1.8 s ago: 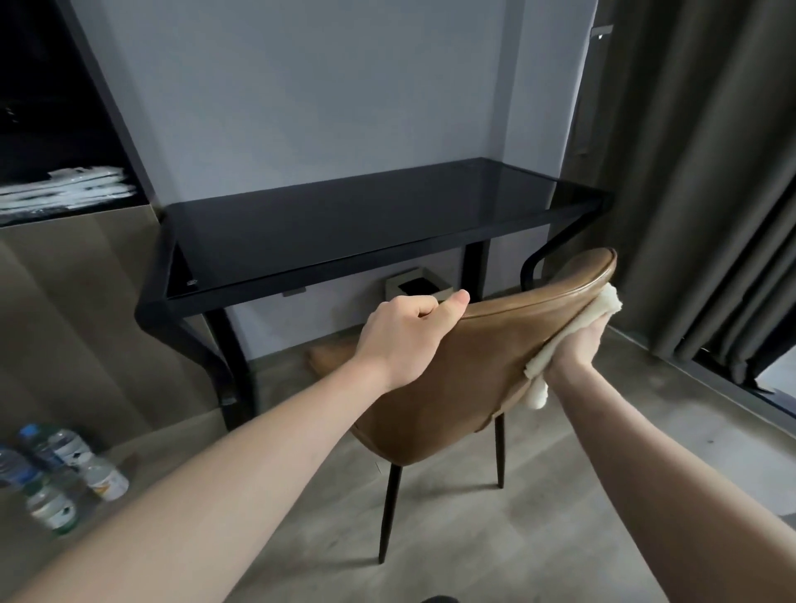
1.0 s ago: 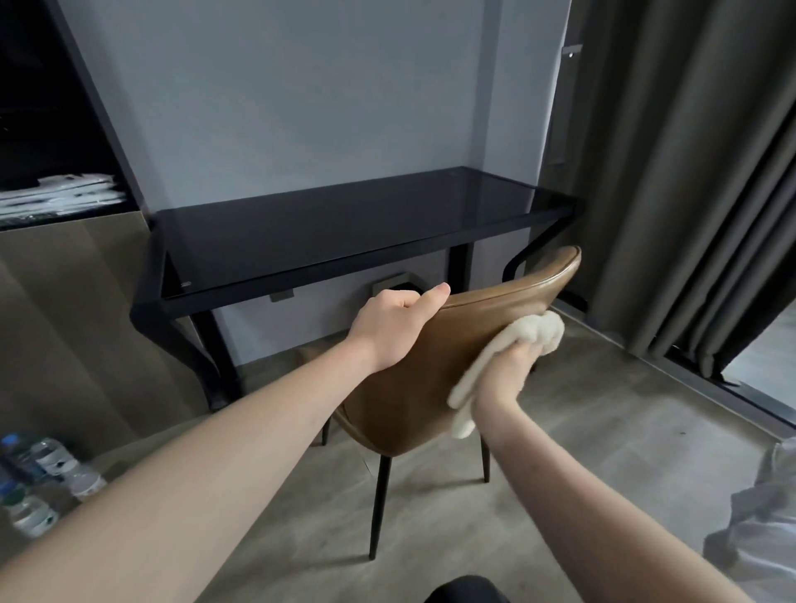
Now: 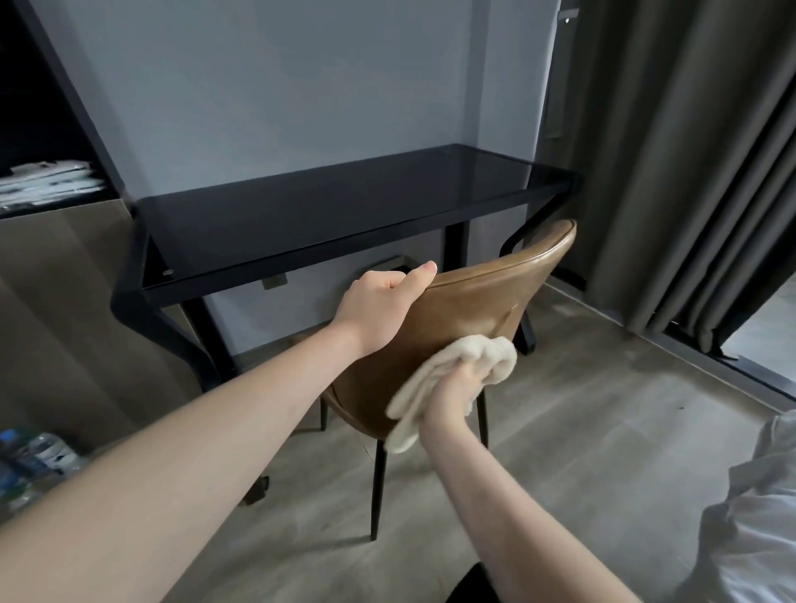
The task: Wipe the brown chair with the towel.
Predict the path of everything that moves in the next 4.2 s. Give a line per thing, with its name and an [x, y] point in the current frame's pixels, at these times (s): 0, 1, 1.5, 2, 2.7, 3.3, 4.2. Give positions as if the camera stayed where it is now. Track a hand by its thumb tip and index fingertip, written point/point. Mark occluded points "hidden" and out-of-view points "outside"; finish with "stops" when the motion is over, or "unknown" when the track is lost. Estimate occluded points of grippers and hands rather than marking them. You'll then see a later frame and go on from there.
cream towel: [450, 368] [410, 390] [400, 418] [392, 442] [408, 424] [502, 313] [506, 326]
brown leather chair: [429, 336] [440, 332] [433, 335] [421, 342] [423, 340] [410, 358] [411, 353]
left hand: [434, 262]/[385, 296] [431, 261]/[381, 296] [426, 265]/[385, 302] [431, 261]/[382, 298] [425, 259]/[381, 298] [416, 260]/[371, 307] [375, 268]/[335, 314]
right hand: [439, 322]/[424, 340] [430, 376]/[448, 392] unknown

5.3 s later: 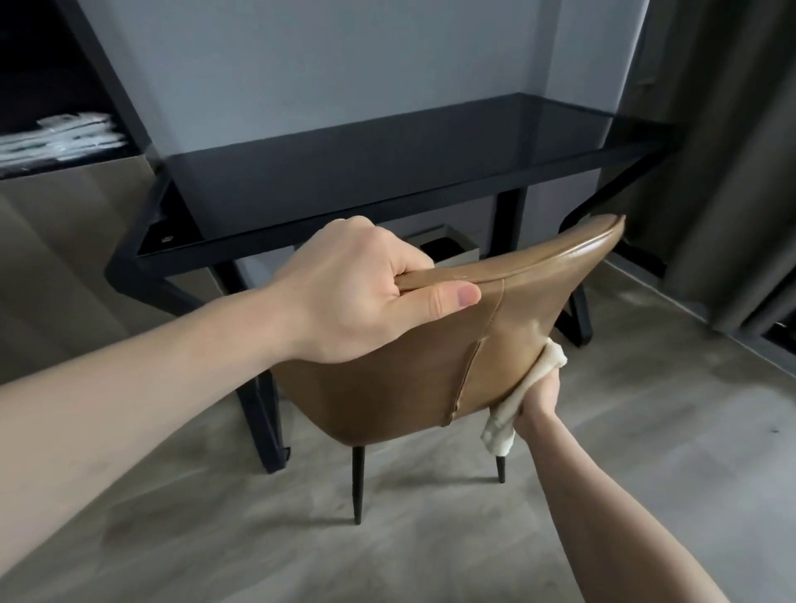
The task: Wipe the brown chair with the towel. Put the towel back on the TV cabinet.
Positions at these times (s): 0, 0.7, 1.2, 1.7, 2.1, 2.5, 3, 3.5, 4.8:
cream towel: [522, 392] [520, 403] [557, 302] [560, 301] [523, 340] [494, 371] [463, 403] [438, 377] outside
brown leather chair: [429, 361] [423, 360] [395, 367] [404, 351] [408, 337] [411, 333] [391, 349] [391, 201] outside
left hand: [476, 281]/[373, 303] [488, 270]/[373, 292] [438, 219]/[389, 299] [444, 237]/[389, 243] [452, 234]/[391, 238] [443, 232]/[383, 243] [456, 227]/[394, 241] [439, 174]/[452, 237] outside
right hand: [546, 342]/[516, 348] [543, 375]/[522, 370] [602, 260]/[564, 281] [608, 266]/[558, 278] unknown

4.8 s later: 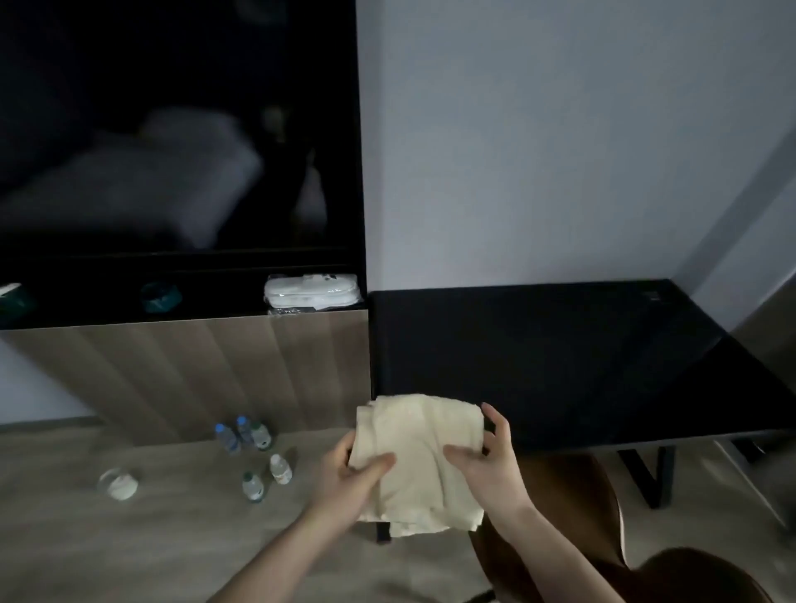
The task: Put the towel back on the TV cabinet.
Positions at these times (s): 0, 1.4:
cream towel: [419, 460] [233, 301]
left hand: [394, 464]/[386, 443] [214, 287]/[209, 287]
right hand: [447, 452]/[476, 411] [252, 295]/[262, 289]

